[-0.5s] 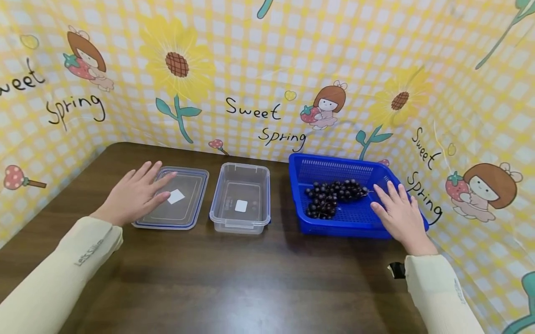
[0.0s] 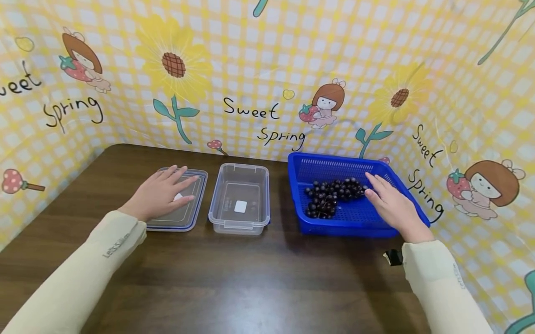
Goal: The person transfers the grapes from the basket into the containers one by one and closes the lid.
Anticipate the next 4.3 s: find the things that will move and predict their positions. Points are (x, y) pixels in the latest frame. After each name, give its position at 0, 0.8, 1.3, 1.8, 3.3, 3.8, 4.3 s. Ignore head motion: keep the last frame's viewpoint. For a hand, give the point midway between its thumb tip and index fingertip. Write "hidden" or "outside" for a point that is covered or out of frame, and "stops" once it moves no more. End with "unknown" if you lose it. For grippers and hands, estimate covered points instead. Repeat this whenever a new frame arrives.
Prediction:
left hand: (188, 188) (216, 183) (216, 186) stops
right hand: (354, 180) (334, 171) (322, 171) (320, 171) (321, 187) (313, 193) (307, 196)

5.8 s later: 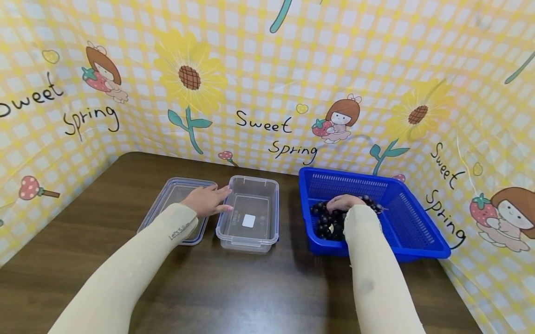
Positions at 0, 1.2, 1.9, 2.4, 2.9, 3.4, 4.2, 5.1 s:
bunch of dark grapes: (331, 221) (345, 193) (327, 185) (302, 184) (285, 185) (265, 187) (252, 192) (244, 207)
right hand: (317, 209) (335, 178) (318, 169) (296, 168) (276, 168) (256, 168) (244, 174) (236, 192)

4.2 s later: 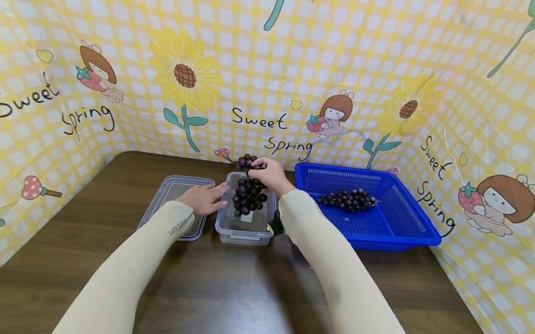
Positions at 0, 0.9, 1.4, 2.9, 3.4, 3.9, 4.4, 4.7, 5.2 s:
bunch of dark grapes: (249, 188) (242, 203) (240, 207) stops
right hand: (241, 170) (233, 188) (232, 194) (231, 198) (252, 183) (276, 174) (307, 177) (321, 181) (338, 180)

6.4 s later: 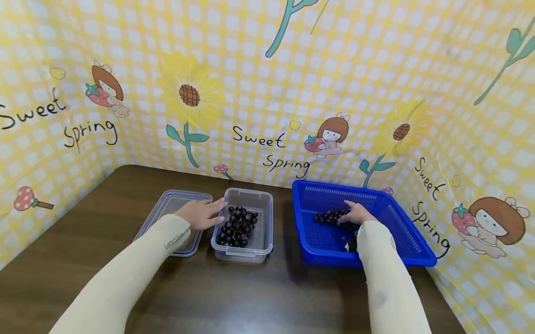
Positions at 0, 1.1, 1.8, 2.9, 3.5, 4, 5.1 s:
bunch of dark grapes: (339, 219) (339, 219) (336, 215) (334, 219) (333, 219) (335, 213) (323, 201)
right hand: (332, 210) (336, 215) (336, 223) (332, 228) (334, 225) (335, 218) (327, 202)

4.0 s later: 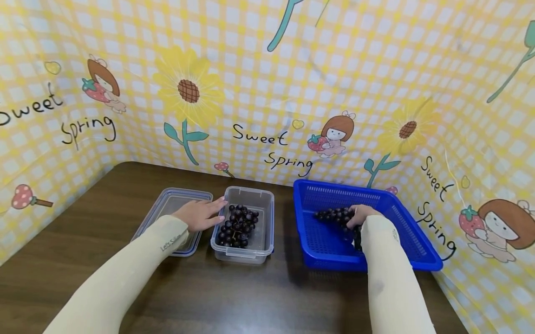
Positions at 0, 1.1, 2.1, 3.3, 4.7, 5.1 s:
bunch of dark grapes: (341, 218) (337, 205) (306, 201) (259, 204) (249, 220) (247, 221)
right hand: (337, 218) (329, 201) (293, 194) (249, 197) (238, 213) (239, 212)

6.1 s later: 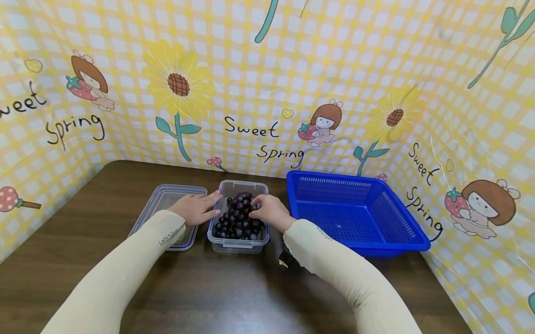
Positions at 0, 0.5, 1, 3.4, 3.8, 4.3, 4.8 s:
clear plastic lid with blue rim: (168, 216) (168, 216) (168, 216) (164, 217) (166, 199) (186, 187) (217, 171)
left hand: (213, 203) (213, 203) (213, 203) (115, 233) (117, 208) (138, 190) (173, 168)
right hand: (242, 209) (245, 215) (249, 210) (177, 243) (178, 205) (210, 188) (242, 169)

